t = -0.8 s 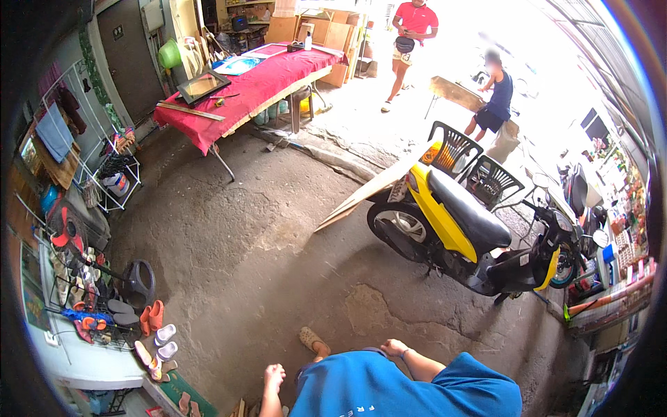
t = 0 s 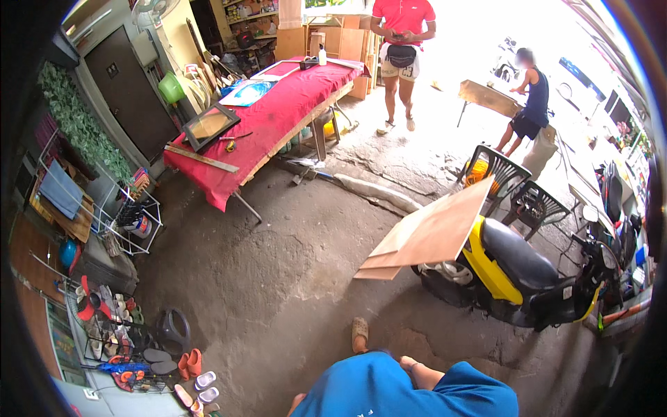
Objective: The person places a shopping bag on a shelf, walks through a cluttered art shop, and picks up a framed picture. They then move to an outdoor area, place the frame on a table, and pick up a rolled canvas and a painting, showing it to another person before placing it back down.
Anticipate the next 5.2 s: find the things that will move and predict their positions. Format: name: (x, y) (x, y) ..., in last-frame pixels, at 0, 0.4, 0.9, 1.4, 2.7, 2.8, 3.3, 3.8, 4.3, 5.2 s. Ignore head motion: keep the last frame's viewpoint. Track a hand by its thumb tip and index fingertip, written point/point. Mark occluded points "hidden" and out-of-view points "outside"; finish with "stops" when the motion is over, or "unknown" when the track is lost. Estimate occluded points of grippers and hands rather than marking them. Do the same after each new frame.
left hand: (313, 385)/(313, 387) (293, 341)/(295, 344) (278, 292)/(278, 297) (279, 242)/(279, 247) (321, 191)/(319, 194) (329, 171)/(328, 175) (351, 125)/(348, 130) (350, 147)/(350, 152) (374, 102)/(373, 105) (371, 75)/(370, 77)
right hand: (391, 363)/(397, 366) (367, 280)/(370, 281) (376, 306)/(379, 310) (361, 271)/(364, 276) (396, 171)/(399, 178) (407, 178)/(408, 184) (404, 157)/(404, 162) (407, 126)/(408, 130) (413, 91)/(414, 94) (409, 80)/(409, 83)

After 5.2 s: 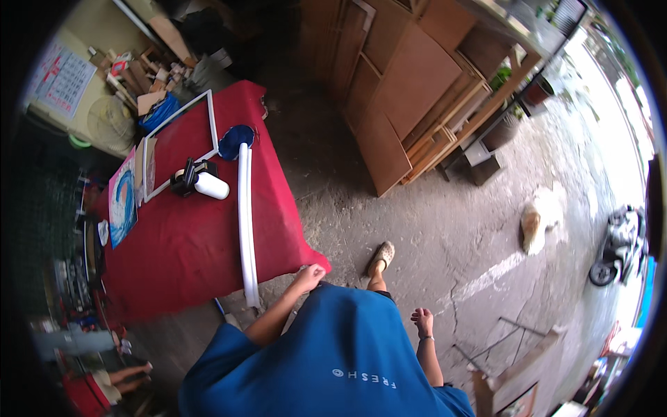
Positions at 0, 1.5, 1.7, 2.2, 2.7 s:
left hand: (324, 271)/(322, 271) (298, 71)/(297, 84) (275, 62)/(278, 73) (264, 80)/(265, 86) (243, 41)/(244, 45)
right hand: (418, 309)/(415, 310) (356, 113)/(357, 115) (344, 81)/(344, 83) (313, 40)/(313, 41) (296, 34)/(300, 36)

